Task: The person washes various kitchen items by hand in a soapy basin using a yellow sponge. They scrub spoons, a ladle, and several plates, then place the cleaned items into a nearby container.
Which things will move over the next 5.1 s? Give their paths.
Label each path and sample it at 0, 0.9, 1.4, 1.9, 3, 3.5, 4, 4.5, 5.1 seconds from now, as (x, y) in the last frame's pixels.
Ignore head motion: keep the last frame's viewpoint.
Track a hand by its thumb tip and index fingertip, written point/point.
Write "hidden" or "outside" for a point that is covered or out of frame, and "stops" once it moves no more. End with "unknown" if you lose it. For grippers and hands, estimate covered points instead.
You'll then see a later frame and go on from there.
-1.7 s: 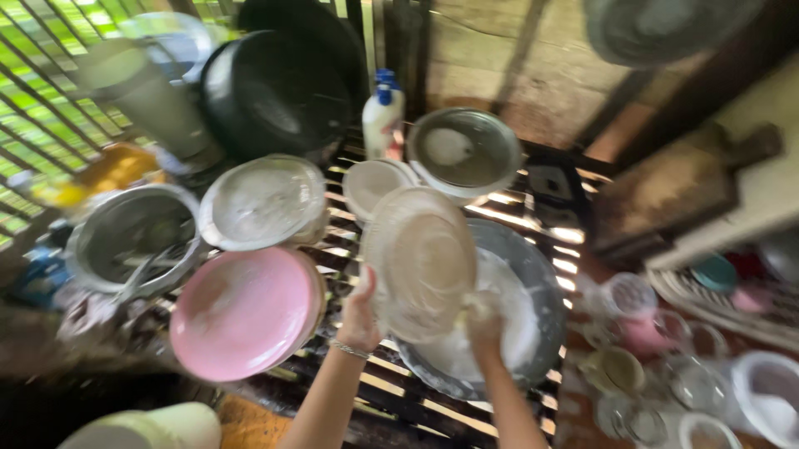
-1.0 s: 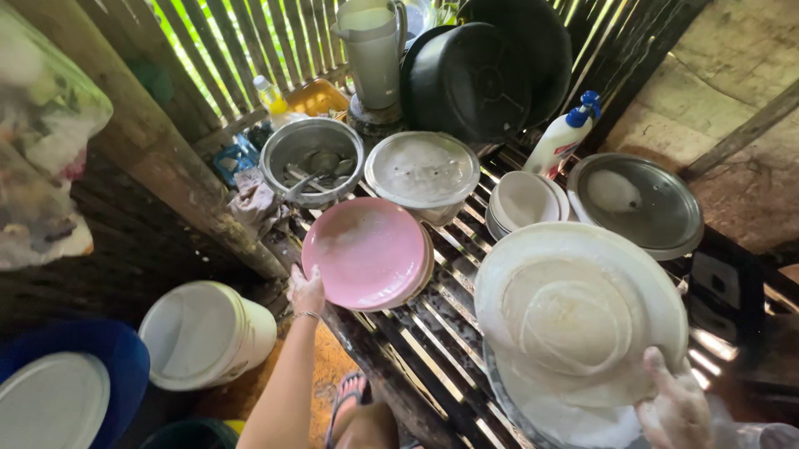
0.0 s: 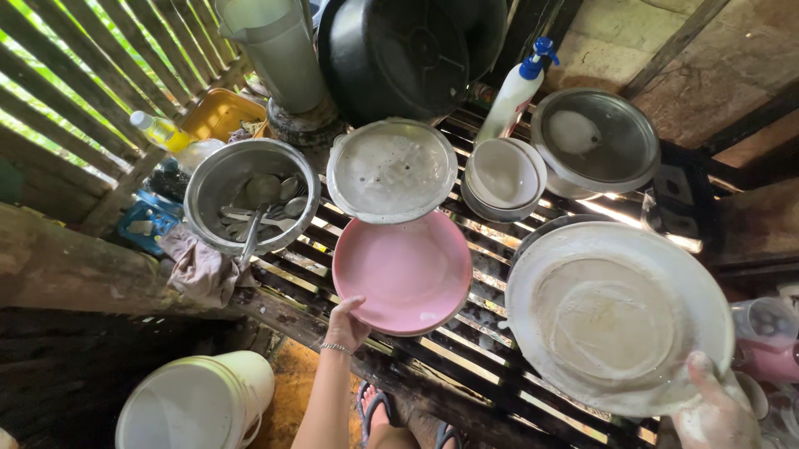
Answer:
white plate with red stripes: (618, 317) (474, 281) (384, 287) hidden (368, 293) stops
pink plate: (402, 269) (283, 383) (184, 413) (385, 299) (672, 100) (666, 104) (707, 95) (640, 282) (632, 315)
stack of assorted plates: (402, 277) (290, 377) (199, 406) (363, 299) (612, 135) (603, 133) stops
yellow sponge: hidden (606, 321) (606, 321) (606, 321) (606, 321) (606, 322) (595, 314) (620, 284) (600, 276)
left hand: (359, 299)/(365, 291) outside/(249, 444) outside (301, 343)/(317, 314) (605, 128)/(597, 126) (608, 134)/(569, 116) (655, 96)/(615, 60) (545, 261)/(534, 232) (549, 293)/(545, 278)
right hand: (697, 360)/(689, 336) (540, 335)/(528, 325) (398, 366)/(384, 337) (470, 373)/(468, 352) (585, 358)/(591, 347) (605, 337)/(611, 315) (592, 339)/(592, 305) (601, 293)/(612, 274) (595, 279)/(623, 262)

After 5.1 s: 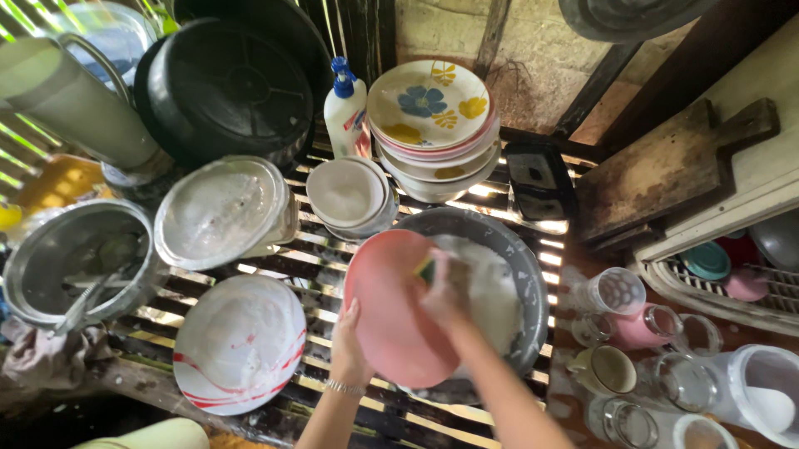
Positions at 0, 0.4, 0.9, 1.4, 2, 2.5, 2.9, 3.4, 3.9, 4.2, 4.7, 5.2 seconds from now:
pink plate: (402, 308) (413, 293) (384, 289) (393, 291) (421, 298) (407, 284) (412, 288) (417, 307) (405, 297) (387, 278) (400, 297) (443, 263)
yellow sponge: (428, 268) (474, 277) (461, 289) (395, 272) (401, 270) (411, 283) (418, 269) (413, 243) (443, 258) (416, 282) (372, 246) (510, 281)
left hand: (355, 301)/(362, 285) (357, 282)/(384, 278) (339, 270)/(353, 259) (347, 267)/(367, 264) (358, 267)/(387, 268) (346, 259)/(372, 255) (347, 261)/(375, 258) (355, 275)/(381, 276) (341, 267)/(371, 264) (323, 256)/(355, 249) (337, 264)/(362, 259) (371, 229)/(376, 234)
right hand: (414, 273)/(435, 252) (440, 281)/(448, 266) (442, 279)/(458, 269) (379, 282)/(397, 257) (379, 282)/(379, 272) (390, 296)/(395, 276) (396, 281)/(402, 268) (403, 246)/(413, 237) (414, 266)/(430, 242) (399, 287)/(417, 271) (357, 254)/(365, 236) (477, 280)/(482, 264)

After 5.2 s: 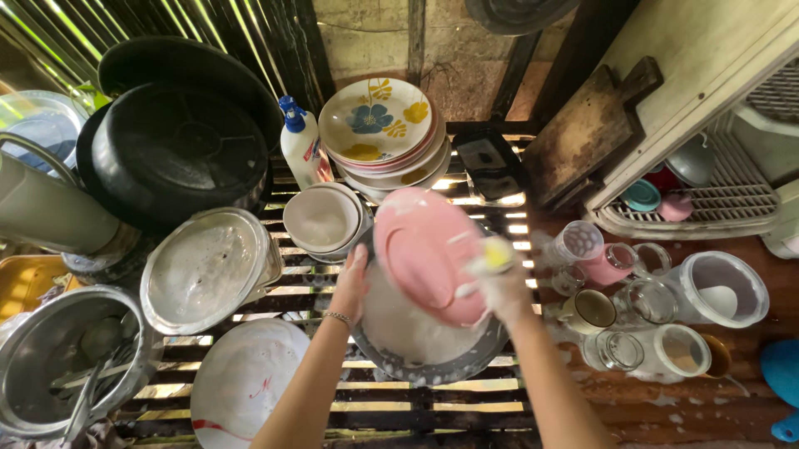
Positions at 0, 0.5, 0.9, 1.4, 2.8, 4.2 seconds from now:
pink plate: (433, 257) (375, 251) (389, 260) (389, 255) (397, 235) (385, 263)
yellow sponge: (494, 256) (431, 279) (425, 290) (461, 251) hidden (429, 267)
left hand: (358, 246)/(362, 251) (343, 237)/(345, 236) (351, 247)/(358, 250) (335, 254)/(341, 243) (360, 290)/(359, 290) (344, 265)/(353, 266)
right hand: (467, 263)/(467, 248) (404, 282)/(406, 270) (423, 296)/(425, 273) (433, 248)/(440, 242) (412, 262)/(405, 251) (425, 262)/(430, 266)

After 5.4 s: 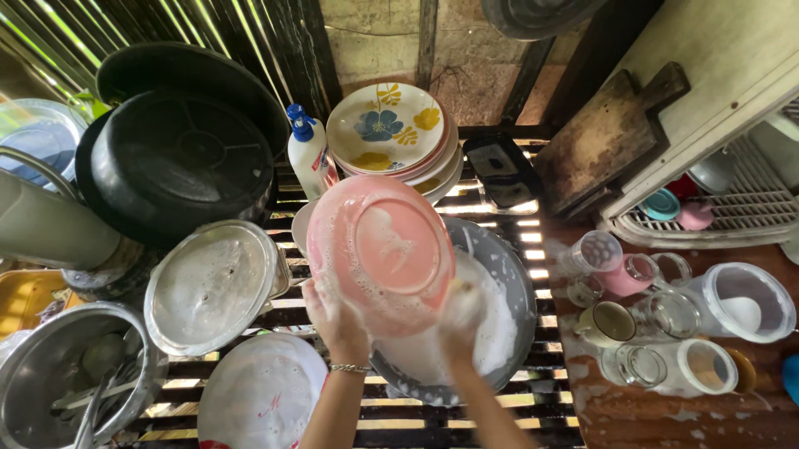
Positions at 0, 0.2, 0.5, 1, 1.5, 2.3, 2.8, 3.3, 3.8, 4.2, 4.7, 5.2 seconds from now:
pink plate: (380, 256) (397, 255) (389, 272) (395, 288) (353, 286) (251, 410) (272, 377) stops
cream plate with blue and yellow flowers: (385, 127) (385, 127) (385, 127) (385, 127) (385, 127) (385, 127) (387, 125) (387, 129) (386, 141) (402, 293) (445, 301) (451, 299)
yellow sponge: (462, 293) (402, 282) (438, 283) (440, 251) (413, 306) (458, 306) (469, 311) (467, 303) (432, 293) (474, 270) (430, 304) (420, 274)
left hand: (324, 278)/(335, 280) (348, 280)/(358, 284) (335, 287)/(347, 290) (346, 317)/(349, 323) (365, 367)/(339, 366) (312, 444)/(309, 414) (358, 165)/(335, 166) (357, 167)/(335, 167) (355, 148)/(354, 139) (372, 278)/(366, 265) (385, 289)/(398, 285) (388, 293)/(403, 288)
right hand: (428, 290)/(428, 280) (404, 280)/(407, 268) (425, 270)/(431, 263) (437, 239)/(427, 236) (406, 284)/(402, 290) (460, 281)/(449, 290) (478, 289)/(464, 294) (474, 279)/(462, 286) (413, 308)/(419, 287) (465, 287)/(474, 264) (426, 316)/(426, 301) (417, 282)/(424, 261)

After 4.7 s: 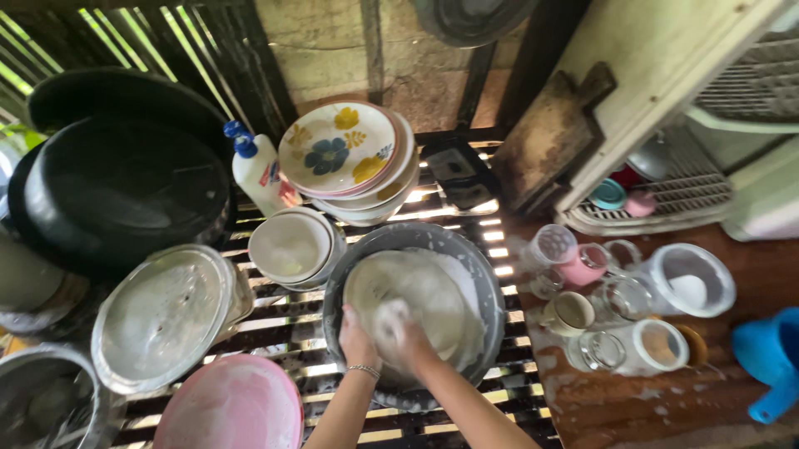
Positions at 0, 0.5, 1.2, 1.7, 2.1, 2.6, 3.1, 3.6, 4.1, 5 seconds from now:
cream plate with blue and yellow flowers: (406, 312) (412, 308) (379, 309) (349, 309) (378, 312) (378, 307) (379, 299) (365, 294) (397, 307) (376, 274)
yellow sponge: (392, 317) (378, 288) (387, 324) (409, 303) (426, 287) (437, 318) (381, 326) (394, 315) (345, 303) (442, 292)
left hand: (345, 307)/(359, 301) (348, 311)/(364, 303) (311, 309)/(334, 305) (279, 315)/(299, 304) (317, 310)/(336, 304) (322, 305)/(342, 297) (314, 301)/(338, 292) (298, 302)/(321, 294) (323, 311)/(350, 306) (327, 266)/(331, 283)
right hand: (388, 329)/(388, 314) (376, 297)/(381, 275) (373, 338)/(371, 322) (386, 350)/(385, 326) (407, 292)/(419, 275) (417, 320)/(422, 312) (370, 330)/(373, 325) (383, 312)/(382, 297) (334, 313)/(338, 305) (432, 271)/(431, 269)

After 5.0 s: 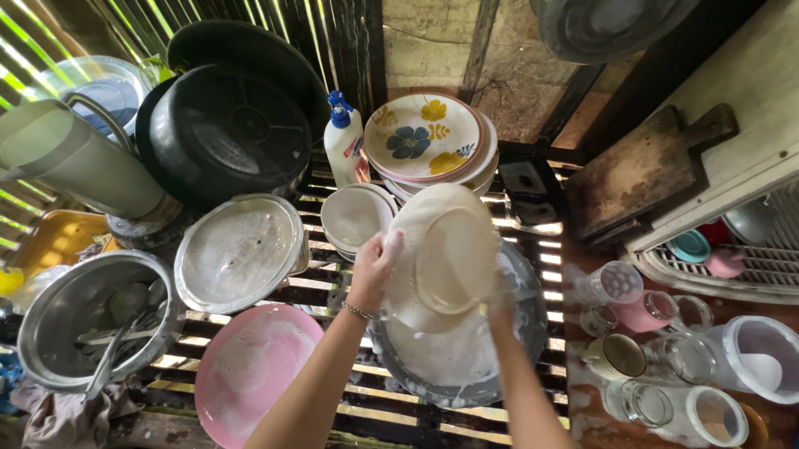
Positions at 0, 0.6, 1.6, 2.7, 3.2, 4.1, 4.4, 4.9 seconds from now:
cream plate with blue and yellow flowers: (437, 257) (437, 282) (425, 271) (442, 292) (441, 291) (463, 251) (457, 240) (277, 382)
yellow sponge: (494, 293) (457, 302) (462, 301) (452, 274) (463, 265) (463, 318) (466, 319) (470, 321)
left hand: (398, 235)/(397, 252) (410, 264)/(412, 266) (380, 264)/(390, 261) (399, 277)/(404, 272) (402, 273)/(410, 271) (435, 289)/(432, 304) (454, 313)/(446, 310) (295, 444)/(304, 420)
right hand: (491, 270)/(488, 269) (460, 305)/(459, 294) (450, 290)/(473, 277) (443, 275)/(454, 267) (457, 272)/(474, 258) (473, 291)/(456, 286) (443, 298)/(431, 296) (472, 297)/(457, 303)

